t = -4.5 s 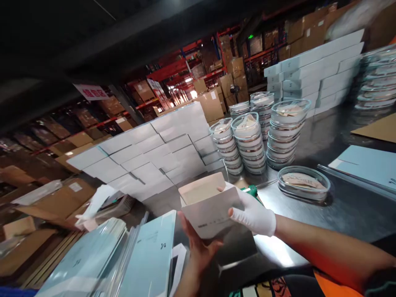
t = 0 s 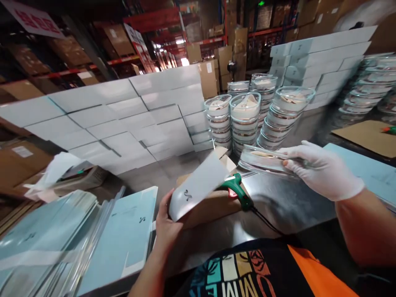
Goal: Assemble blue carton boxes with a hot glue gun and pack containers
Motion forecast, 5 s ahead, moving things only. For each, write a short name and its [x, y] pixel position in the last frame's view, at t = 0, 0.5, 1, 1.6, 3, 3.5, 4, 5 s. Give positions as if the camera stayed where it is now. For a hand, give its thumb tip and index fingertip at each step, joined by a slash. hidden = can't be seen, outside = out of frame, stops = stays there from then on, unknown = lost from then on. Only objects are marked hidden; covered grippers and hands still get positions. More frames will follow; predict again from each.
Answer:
light blue carton box: [199, 186] [222, 209] [208, 198] [203, 206] [217, 199] [211, 206] [214, 205] [215, 206]
green hot glue gun: [236, 188] [236, 188] [236, 188] [236, 188] [225, 200] [246, 182] [243, 185] [243, 185]
oval glass container: [267, 161] [243, 203] [196, 202] hidden hidden hidden hidden hidden
left hand: [189, 209]/[174, 192] [203, 227]/[187, 208] unknown
right hand: [285, 160]/[281, 159] [237, 179]/[245, 191] [226, 201]/[225, 172] [216, 187]/[214, 175] [223, 210]/[227, 211] [244, 176]/[242, 186] [218, 184]/[213, 175] [223, 203]/[215, 183]

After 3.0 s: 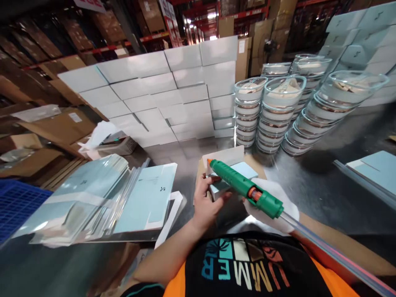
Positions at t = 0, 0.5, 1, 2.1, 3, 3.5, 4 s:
light blue carton box: [232, 188] [225, 193] [228, 193] [228, 193] [166, 150] stops
green hot glue gun: [246, 189] [268, 177] stops
left hand: [228, 190]/[220, 181] [215, 184]/[208, 176] [220, 192]/[214, 181] [221, 215]/[210, 182] [149, 159]/[143, 158] [148, 196]/[137, 196] [144, 197]/[131, 193]
right hand: [243, 199]/[247, 200] [266, 170]/[261, 180] [240, 173]/[235, 163] [242, 192]/[239, 171] [254, 94]/[252, 94] [269, 100]/[267, 104] [280, 113]/[278, 103]

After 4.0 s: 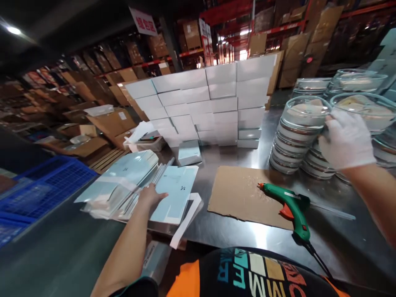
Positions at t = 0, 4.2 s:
light blue carton box: [173, 193] [265, 196]
left hand: [167, 193]/[156, 186] [246, 198]/[236, 183]
right hand: [316, 133]/[314, 122] [268, 188]/[264, 169]

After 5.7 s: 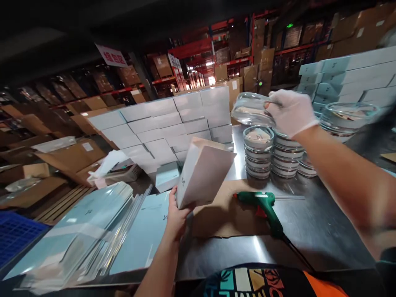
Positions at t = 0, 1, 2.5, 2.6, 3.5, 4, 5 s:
light blue carton box: hidden [226, 205] [219, 204] [220, 204] [223, 212] [219, 216] [195, 169]
green hot glue gun: [261, 205] [261, 205] hidden [270, 186] [265, 202] stops
right hand: [267, 105]/[266, 107] [242, 202]/[242, 188] unknown

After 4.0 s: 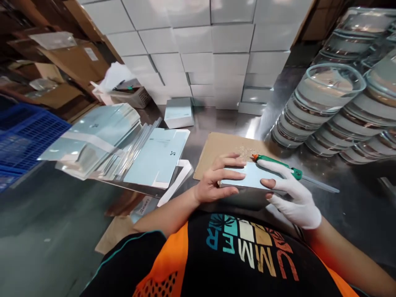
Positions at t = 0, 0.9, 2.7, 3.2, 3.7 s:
light blue carton box: [246, 181] [219, 111] [199, 111] stops
light blue carton box: [158, 157] [158, 157] [155, 145] [254, 174] [270, 163]
left hand: [237, 192]/[244, 178] [209, 115]/[197, 103] [146, 129]/[139, 136] [232, 190]/[237, 138] [239, 177]/[227, 153]
right hand: [265, 191]/[262, 183] [248, 189]/[248, 173] [250, 182]/[241, 180] [280, 174]/[260, 141] [310, 176]/[271, 146]

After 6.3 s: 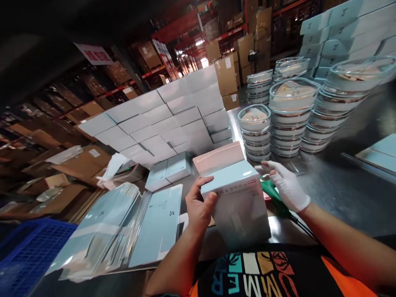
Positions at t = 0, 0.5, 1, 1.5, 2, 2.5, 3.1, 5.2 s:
light blue carton box: [231, 199] [239, 205] [234, 206] [216, 181] [207, 169] [236, 195] [226, 197] [228, 197]
green hot glue gun: [272, 195] [272, 195] [272, 195] [272, 195] [272, 195] [272, 195] hidden [266, 188]
oval glass container: [254, 118] [254, 118] [254, 118] [250, 119] [246, 136] [230, 192] hidden hidden
right hand: [265, 169]/[260, 167] [247, 196]/[245, 178] [241, 206]/[225, 190] [256, 122]/[254, 120] [253, 120]/[253, 121] [252, 201]/[250, 172] [244, 180]/[241, 172] [264, 173]/[265, 177]

